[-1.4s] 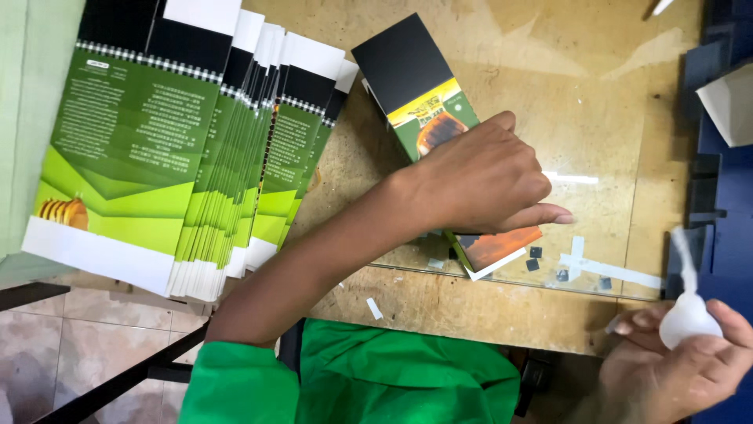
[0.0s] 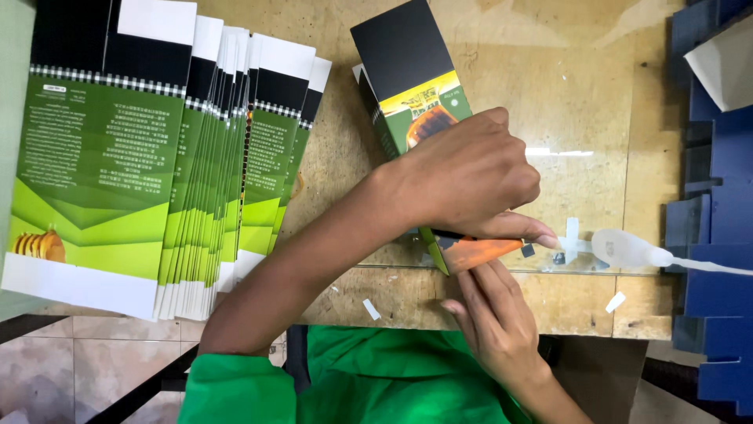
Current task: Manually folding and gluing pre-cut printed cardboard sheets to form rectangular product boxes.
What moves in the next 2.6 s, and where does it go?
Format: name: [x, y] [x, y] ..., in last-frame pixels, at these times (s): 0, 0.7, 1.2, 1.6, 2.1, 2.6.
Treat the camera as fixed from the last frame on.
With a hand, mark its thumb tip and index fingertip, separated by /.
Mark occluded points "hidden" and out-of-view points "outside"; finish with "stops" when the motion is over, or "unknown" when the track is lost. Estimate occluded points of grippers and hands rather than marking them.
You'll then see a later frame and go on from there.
green and black printed cardboard box: [433, 139] [437, 147] [447, 147] [464, 171] [402, 227] [535, 298]
left hand: [556, 246]/[481, 195] [550, 246]/[478, 204] [555, 245]/[482, 206] [573, 215]/[527, 190] [410, 246]/[313, 147] [470, 341]/[458, 338]
right hand: [449, 306]/[459, 267] [426, 295]/[445, 259] [417, 313]/[441, 251] [516, 293]/[531, 260] [486, 302]/[482, 263] [519, 288]/[609, 238]

